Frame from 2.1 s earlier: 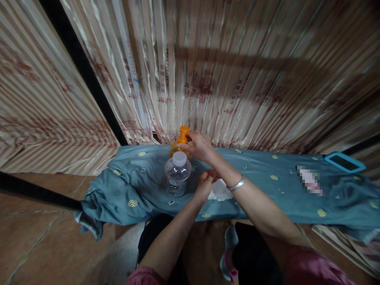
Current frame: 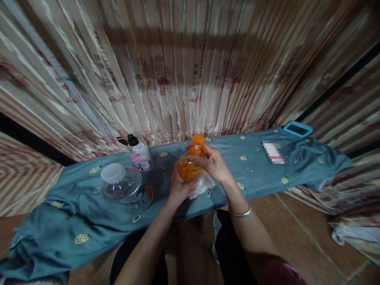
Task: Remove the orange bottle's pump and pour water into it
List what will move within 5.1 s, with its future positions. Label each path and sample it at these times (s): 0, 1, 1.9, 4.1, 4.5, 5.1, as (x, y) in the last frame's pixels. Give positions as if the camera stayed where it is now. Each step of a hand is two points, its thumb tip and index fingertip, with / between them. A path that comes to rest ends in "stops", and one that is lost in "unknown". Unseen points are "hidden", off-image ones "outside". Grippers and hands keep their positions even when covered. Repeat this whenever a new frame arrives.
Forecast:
orange pump with tube: (197, 146) (199, 148) (199, 149) (210, 128) (245, 119) (323, 97)
right hand: (188, 157)/(186, 150) (191, 165)/(193, 148) (192, 164)/(195, 147) (201, 142)/(202, 133) unknown

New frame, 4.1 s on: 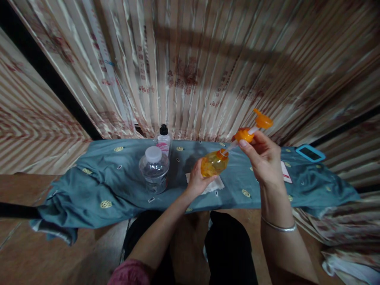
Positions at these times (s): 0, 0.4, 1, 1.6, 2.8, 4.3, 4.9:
orange pump with tube: (250, 132) (289, 130) (359, 127) hidden (256, 190) stops
left hand: (217, 176)/(207, 159) (217, 177)/(207, 159) (216, 176)/(206, 159) (214, 174)/(206, 158) (171, 194)/(136, 175) (167, 168)/(144, 154) (168, 168)/(146, 154)

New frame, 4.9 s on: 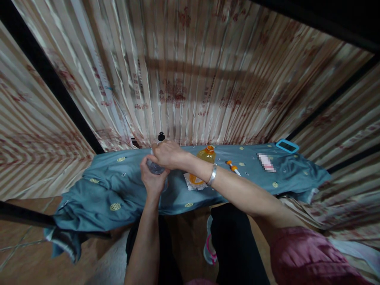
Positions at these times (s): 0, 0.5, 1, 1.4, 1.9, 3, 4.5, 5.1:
clear water bottle with gray-orange label: (157, 168) (156, 168) (156, 169) (156, 169) (156, 168) (156, 168) (219, 198) (234, 195)
white bottle cap: hidden hidden hidden hidden (153, 154) (229, 180) (252, 181) hidden
left hand: (168, 167)/(149, 156) (168, 167)/(148, 156) (169, 167)/(149, 157) (169, 166)/(150, 156) (168, 166)/(149, 156) (171, 171)/(139, 160) (248, 209)/(227, 178) (211, 167)/(190, 147)
right hand: (143, 155)/(155, 150) (146, 153)/(153, 152) (144, 155)/(154, 151) (147, 157)/(152, 150) (153, 155)/(151, 149) (226, 179)/(229, 174) (245, 221)/(224, 210) (254, 215)/(239, 196)

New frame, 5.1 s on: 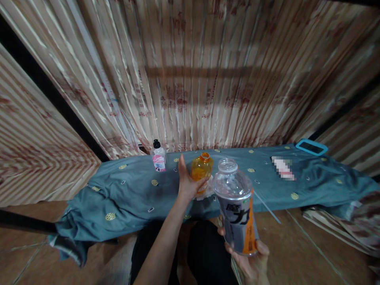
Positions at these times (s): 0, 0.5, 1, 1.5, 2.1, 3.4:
clear water bottle with gray-orange label: (236, 210) (230, 201) (236, 204) (242, 206) (245, 207) (249, 211)
left hand: (207, 177)/(184, 155) (208, 176)/(199, 163) stops
right hand: (257, 240)/(240, 212) (247, 224)/(234, 205) (251, 231)/(239, 209) (261, 232)/(250, 212) (269, 234)/(256, 220) (275, 250)/(261, 228)

